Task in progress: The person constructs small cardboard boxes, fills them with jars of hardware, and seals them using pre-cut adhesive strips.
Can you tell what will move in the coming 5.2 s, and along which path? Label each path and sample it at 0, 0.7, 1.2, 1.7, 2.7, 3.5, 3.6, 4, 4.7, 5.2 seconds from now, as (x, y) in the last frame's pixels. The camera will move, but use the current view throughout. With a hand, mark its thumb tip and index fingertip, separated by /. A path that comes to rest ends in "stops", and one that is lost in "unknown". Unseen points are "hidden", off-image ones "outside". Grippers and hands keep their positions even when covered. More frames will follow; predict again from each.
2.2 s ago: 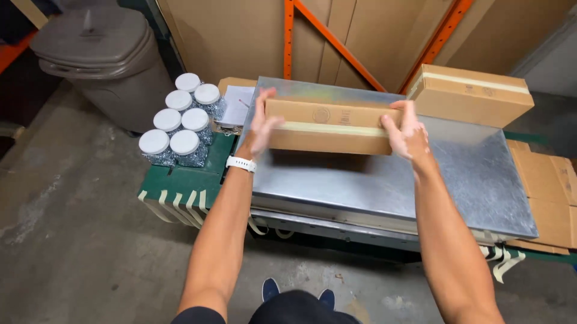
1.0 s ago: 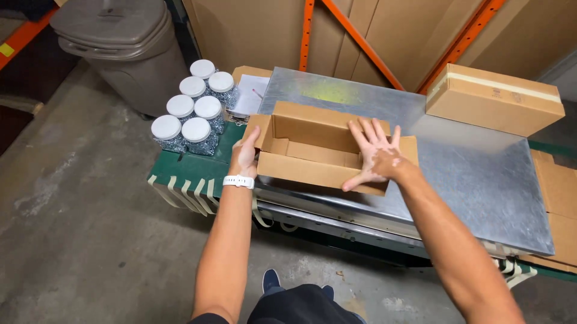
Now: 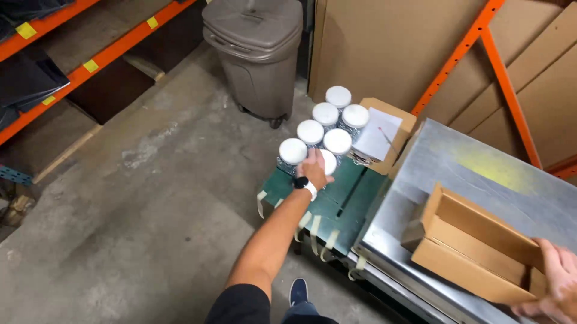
long cardboard box: (478, 252) (494, 255) (502, 268) (516, 271) (499, 261) (498, 254) (495, 250) (495, 251) (503, 261) (489, 252)
white-lidded jar of screws: (323, 168) (442, 166) (487, 245) (522, 285) hidden hidden hidden hidden hidden hidden
strip of masking tape: (357, 268) (357, 268) (357, 268) (357, 268) (357, 268) (361, 257) (386, 280) (482, 264) (482, 218) (473, 229)
left hand: (335, 178)/(316, 149) (424, 179)/(385, 123) (481, 245)/(453, 220) (461, 280)/(421, 208) (431, 226)/(434, 203) (363, 264)/(359, 265) (385, 284)/(379, 280) (480, 221)/(481, 214) (440, 185)/(430, 187) (414, 199)/(411, 206)
right hand: (511, 310)/(531, 237) (506, 313)/(537, 235) (495, 317)/(536, 236) outside (460, 263)/(474, 231) (465, 260)/(473, 230) (465, 255)/(467, 227) (483, 227)/(477, 223) (548, 263)/(549, 275) (538, 261)/(545, 276)

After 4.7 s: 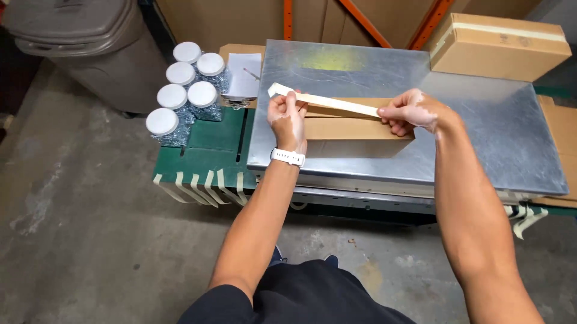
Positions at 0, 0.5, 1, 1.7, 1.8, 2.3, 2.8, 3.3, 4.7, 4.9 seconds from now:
long cardboard box: (356, 129) (345, 127) (346, 126) (345, 127) (347, 130) (346, 129) (343, 128) (343, 130) (342, 128) (347, 122)
strip of masking tape: (329, 103) (326, 114) (326, 116) (328, 117) (330, 120) (349, 116) stops
left hand: (290, 91)/(287, 97) (274, 112)/(276, 119) (276, 115)/(268, 121) (267, 126)/(255, 123) (260, 109)/(256, 107) (297, 108)/(290, 97) (297, 109)/(289, 97) (303, 112)/(289, 98) (291, 112)/(266, 97) (302, 121)/(283, 113)
right hand: (379, 113)/(385, 122) (377, 116)/(384, 124) (376, 119)/(383, 125) (376, 121)/(384, 126) (377, 122)/(385, 127) (402, 114)/(411, 122) (402, 116)/(411, 128) (409, 112)/(412, 130) (412, 120)/(406, 137) (416, 132)/(415, 127)

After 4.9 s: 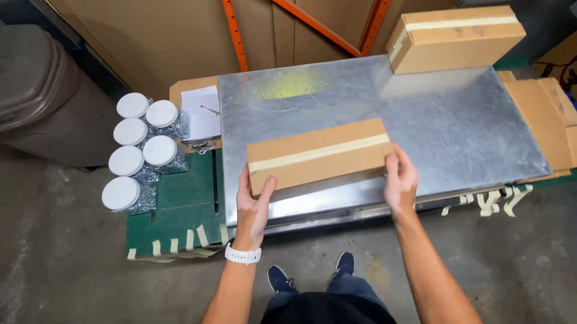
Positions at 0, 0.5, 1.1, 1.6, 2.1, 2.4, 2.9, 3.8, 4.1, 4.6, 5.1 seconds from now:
long cardboard box: (319, 157) (323, 59) (343, 53) (349, 52) stops
small cardboard box: (545, 124) (545, 124) (545, 124) (545, 124) (505, 129) (506, 129) outside (374, 155) (358, 127) (352, 135) (350, 125)
strip of masking tape: (319, 153) (322, 47) (342, 40) (348, 33) stops
left hand: (271, 173)/(248, 162) (279, 61)/(262, 59) (301, 47)/(282, 45) (417, 168)/(415, 165) outside outside/(570, 229) outside/(550, 154) (352, 193)/(290, 123) (339, 191)/(305, 123) (343, 188)/(320, 139) (336, 147)/(318, 120)
right hand: (391, 151)/(389, 143) (375, 58)/(373, 40) (384, 60)/(390, 36) (431, 135)/(434, 115) (573, 144)/(576, 145) (564, 145)/(561, 146) outside (459, 180)/(422, 131) (402, 170)/(408, 128) (406, 159)/(406, 133) (361, 116)/(384, 59)

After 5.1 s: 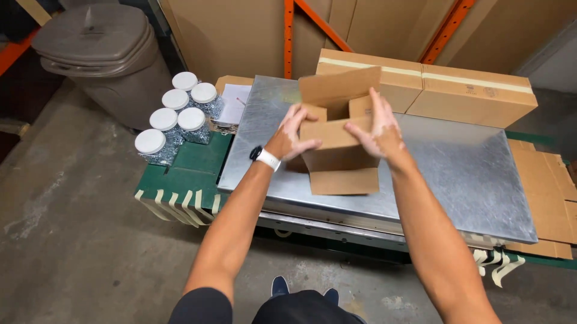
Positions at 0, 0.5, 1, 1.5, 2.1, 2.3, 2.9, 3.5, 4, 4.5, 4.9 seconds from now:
small cardboard box: (339, 133) (333, 152) (332, 145) (327, 152) (322, 155) (324, 151) (333, 156) (331, 153) (326, 154) stops
strip of masking tape: (216, 204) (216, 204) (216, 204) (219, 209) (220, 209) (223, 210) (328, 137) (310, 120) (312, 133) (311, 134) (316, 134)
left hand: (321, 147)/(314, 121) (310, 147)/(296, 103) (310, 151)/(303, 126) (213, 212)/(213, 212) (216, 210)/(219, 209) (222, 216)/(221, 217) (308, 111)/(305, 107) (299, 111)/(297, 117) (289, 127)/(287, 136) (291, 129)/(287, 136) (285, 119)/(267, 106)
right hand: (346, 124)/(377, 83) (341, 147)/(368, 111) (321, 162)/(322, 134) (313, 146)/(328, 151) (317, 144)/(327, 142) (311, 144)/(324, 144) (334, 119)/(322, 135) (338, 134)/(346, 143) (342, 136)/(349, 141) stops

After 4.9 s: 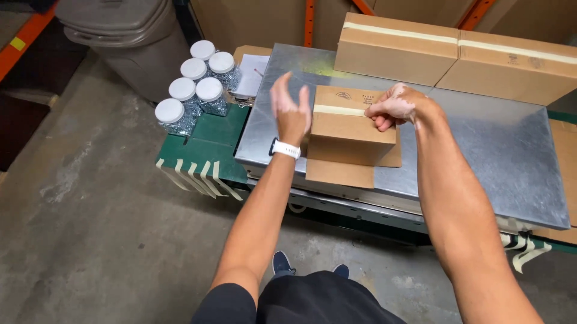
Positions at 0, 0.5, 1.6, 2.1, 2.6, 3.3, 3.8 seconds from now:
small cardboard box: (350, 128) (353, 128) (354, 124) (360, 126) (352, 129) (349, 90) (333, 122)
strip of masking tape: (341, 111) (355, 109) (359, 108) (360, 108) (355, 112) hidden hidden
left hand: (309, 94)/(290, 79) (333, 95)/(331, 82) (341, 103)/(335, 82) (340, 100)/(327, 76) (345, 108)/(320, 104) (303, 90)/(297, 86) (292, 108)/(287, 124)
right hand: (366, 116)/(371, 119) (387, 112)/(398, 120) (362, 126)/(371, 111) (378, 100)/(404, 81) (356, 115)/(388, 118) (381, 119)/(389, 127) (356, 103)/(357, 88)

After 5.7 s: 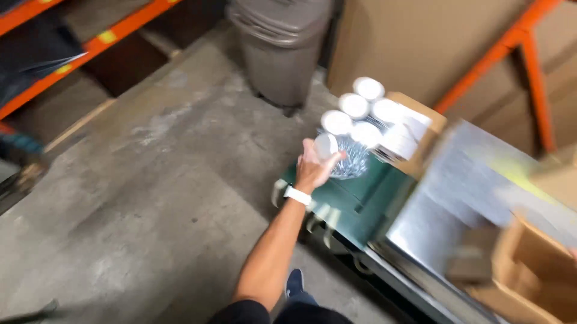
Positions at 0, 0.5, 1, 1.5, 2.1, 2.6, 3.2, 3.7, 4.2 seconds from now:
small cardboard box: (523, 274) (538, 287) (544, 286) (551, 283) (550, 269) (539, 270) (548, 275) (557, 279) (556, 286)
white-lidded jar of screws: (341, 156) outside (511, 270) (540, 295) hidden hidden hidden hidden hidden
strip of masking tape: (331, 224) (331, 224) (331, 224) (331, 224) (331, 224) (327, 220) (333, 252) (550, 299) (549, 236)
left hand: (346, 154)/(320, 146) outside (510, 255)/(497, 233) (499, 306)/(512, 275) (515, 262)/(515, 229) (324, 219)/(322, 219) (343, 242)/(341, 241) (564, 253)/(560, 242) (535, 213)/(520, 209)
right hand: (512, 292)/(536, 208) outside outside outside (514, 284)/(542, 262) (501, 262)/(543, 260) (496, 268)/(538, 260) (567, 270)/(528, 254) outside

